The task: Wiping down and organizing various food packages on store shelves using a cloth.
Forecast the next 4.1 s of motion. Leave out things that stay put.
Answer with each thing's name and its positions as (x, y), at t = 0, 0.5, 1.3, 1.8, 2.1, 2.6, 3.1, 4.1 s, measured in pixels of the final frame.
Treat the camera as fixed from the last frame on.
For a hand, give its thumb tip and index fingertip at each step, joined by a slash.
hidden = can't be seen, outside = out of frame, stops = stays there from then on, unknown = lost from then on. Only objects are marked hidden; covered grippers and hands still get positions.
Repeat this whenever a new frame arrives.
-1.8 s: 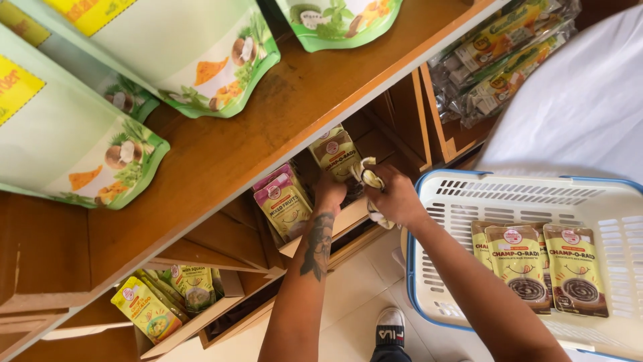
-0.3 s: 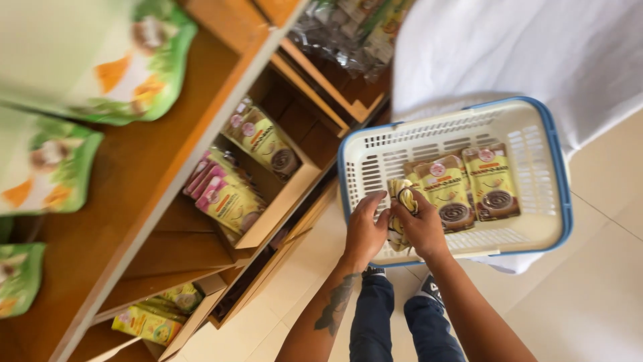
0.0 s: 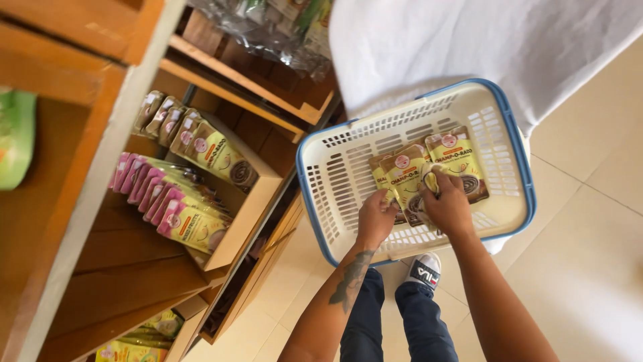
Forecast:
yellow striped cloth: (430, 183) (427, 181) (402, 202) (411, 257) (484, 260) outside outside outside
yellow-brown Champ-O-Rado pouch: (407, 183) (405, 185) (387, 192) (415, 239) outside outside hidden hidden
left hand: (397, 206)/(386, 191) (406, 200)/(384, 188) (383, 197)/(381, 195) (380, 215)/(386, 203) (479, 294)/(434, 240) outside/(489, 271) outside outside
right hand: (422, 190)/(432, 172) (421, 198)/(429, 175) (401, 221)/(397, 194) (409, 280)/(401, 251) (469, 293)/(470, 257) outside outside outside

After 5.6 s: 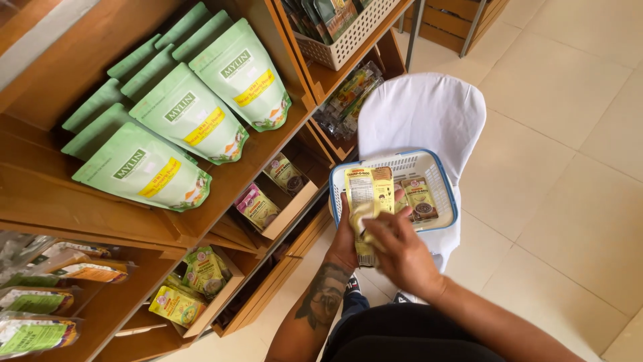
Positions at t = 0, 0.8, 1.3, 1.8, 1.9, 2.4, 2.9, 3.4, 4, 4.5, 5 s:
yellow striped cloth: (368, 226) (337, 209) (364, 199) (394, 243) (397, 245) (404, 230) (390, 228) (365, 233) (319, 207) (278, 205) (281, 208)
yellow-brown Champ-O-Rado pouch: (369, 206) (355, 199) (355, 203) (364, 193) (365, 193) (363, 191) (362, 201) (341, 214) (295, 205) (276, 194) (286, 204)
left hand: (341, 194)/(379, 177) (318, 180)/(359, 170) (329, 184)/(361, 182) (354, 192)/(349, 187) (358, 194)/(353, 188) (363, 203)/(352, 183) (360, 211)/(352, 192) (333, 216)/(331, 209) (286, 208)/(286, 205) (259, 195)/(257, 192) (271, 202)/(276, 203)
right hand: (372, 240)/(364, 222) (348, 225)/(335, 213) (361, 218)/(359, 197) (376, 223)/(385, 213) (378, 223)/(386, 213) (389, 205)/(398, 203) (373, 202)/(381, 199) (347, 215)/(356, 210) (315, 215)/(319, 201) (276, 212)/(274, 194) (277, 214)/(278, 197)

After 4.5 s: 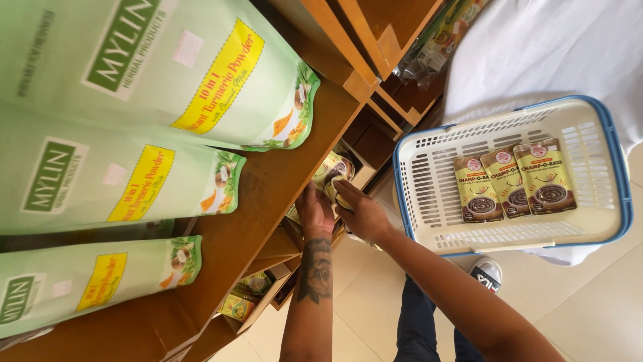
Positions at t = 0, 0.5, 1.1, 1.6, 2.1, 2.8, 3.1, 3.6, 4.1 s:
yellow striped cloth: (340, 199) (341, 198) (346, 201) (368, 192) (410, 198) (477, 186) (474, 179) (476, 173) (469, 184)
yellow-brown Champ-O-Rado pouch: (332, 173) (339, 174) (332, 170) (329, 144) stops
yellow-brown Champ-O-Rado pouch: (476, 188) (476, 188) (476, 188) (476, 188) (476, 188) (476, 188) (467, 162) (477, 162) (483, 161)
left hand: (309, 179)/(306, 173) (322, 176)/(327, 175) (326, 177)/(317, 174) (350, 173)/(339, 164) (403, 191)/(397, 174) (457, 191)/(444, 184) (456, 186)/(445, 184) (456, 176)/(448, 170) (443, 173)/(445, 166)
right hand: (338, 211)/(333, 183) (337, 207)/(336, 181) (340, 207)/(337, 180) (360, 196)/(367, 177) (400, 198)/(408, 180) (464, 202)/(477, 182) (461, 195)/(471, 181) (466, 191)/(471, 171) (461, 199)/(463, 178)

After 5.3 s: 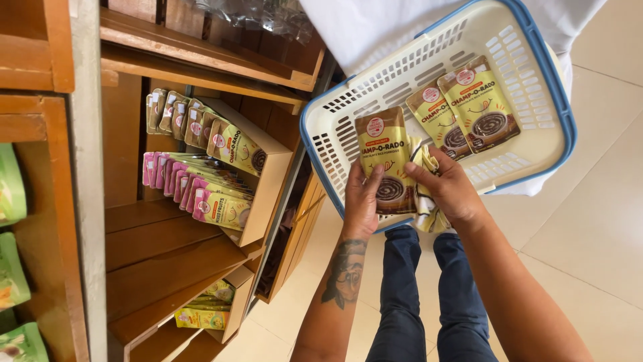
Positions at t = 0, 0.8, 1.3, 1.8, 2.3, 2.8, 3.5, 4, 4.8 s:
yellow striped cloth: (426, 186) (324, 164) (258, 161) (265, 156) (269, 155) (269, 155) (276, 166) (334, 177) (463, 174)
yellow-brown Champ-O-Rado pouch: (387, 161) (275, 175) (206, 169) (222, 147) (229, 142) (229, 139) (227, 167) stops
left hand: (378, 166)/(369, 151) (283, 189)/(269, 176) (218, 185)/(201, 180) (237, 162)/(223, 156) (270, 166)/(239, 156) (257, 169)/(237, 158) (260, 168)/(230, 159) (326, 181)/(310, 159) (429, 164)/(413, 155)
right hand: (403, 166)/(405, 156) (321, 188)/(319, 163) (265, 179)/(257, 154) (265, 173)/(259, 148) (270, 176)/(264, 153) (269, 176)/(264, 154) (272, 180)/(272, 156) (324, 185)/(329, 160) (456, 178)/(468, 155)

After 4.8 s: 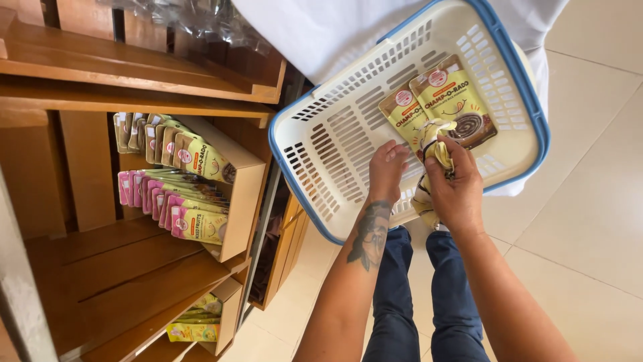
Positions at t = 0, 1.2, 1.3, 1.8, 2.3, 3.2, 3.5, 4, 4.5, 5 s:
yellow striped cloth: (435, 156) (405, 178) (388, 187) (355, 172) (383, 201) (384, 205) (372, 193) (366, 240) (360, 218) (291, 214)
yellow-brown Champ-O-Rado pouch: (407, 119) (380, 185) (370, 186) (367, 183) (353, 186) (357, 204) (367, 218) (335, 197) (309, 203) (228, 201)
left hand: (407, 151)/(393, 143) (362, 184)/(371, 171) (351, 180)/(361, 168) (352, 195)/(366, 178) (330, 187)/(335, 171) (317, 187)/(359, 178) (338, 201)/(367, 194) (337, 195)/(316, 169) (301, 209)/(291, 193) (229, 219)/(218, 209)
right hand: (428, 160)/(439, 137) (399, 190)/(405, 167) (383, 204)/(383, 178) (354, 194)/(348, 165) (375, 225)/(381, 198) (376, 230)/(382, 200) (365, 210)/(370, 179) (344, 249)/(366, 216) (343, 229)/(354, 205) (283, 234)/(290, 209)

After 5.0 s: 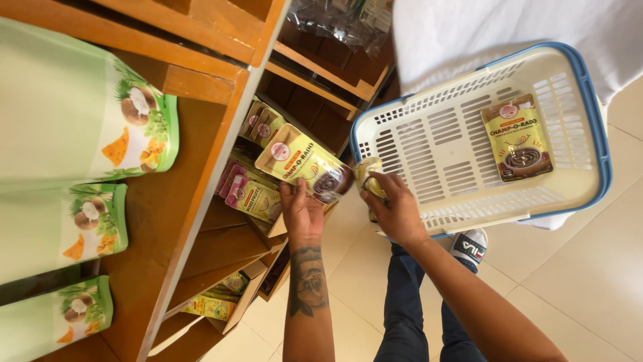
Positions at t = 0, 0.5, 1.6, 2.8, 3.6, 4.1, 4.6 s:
yellow striped cloth: (370, 179) (329, 190) (323, 180) (470, 181) (510, 176) (477, 202) (492, 237)
yellow-brown Champ-O-Rado pouch: (304, 164) (274, 162) (285, 149) (290, 139) stops
yellow-brown Champ-O-Rado pouch: (516, 138) (516, 138) (516, 138) (516, 138) (475, 139) (468, 167) (464, 218)
left hand: (302, 180)/(291, 171) (263, 171)/(248, 165) (301, 174)/(292, 174) (447, 174)/(438, 162) (469, 163)/(462, 164) (449, 195)/(450, 192) (443, 211)/(442, 184)
right hand: (361, 195)/(369, 175) (318, 196)/(325, 178) (314, 174)/(321, 159) (470, 170)/(479, 159) (507, 173)/(522, 163) (463, 209)/(469, 184) (478, 264)/(483, 227)

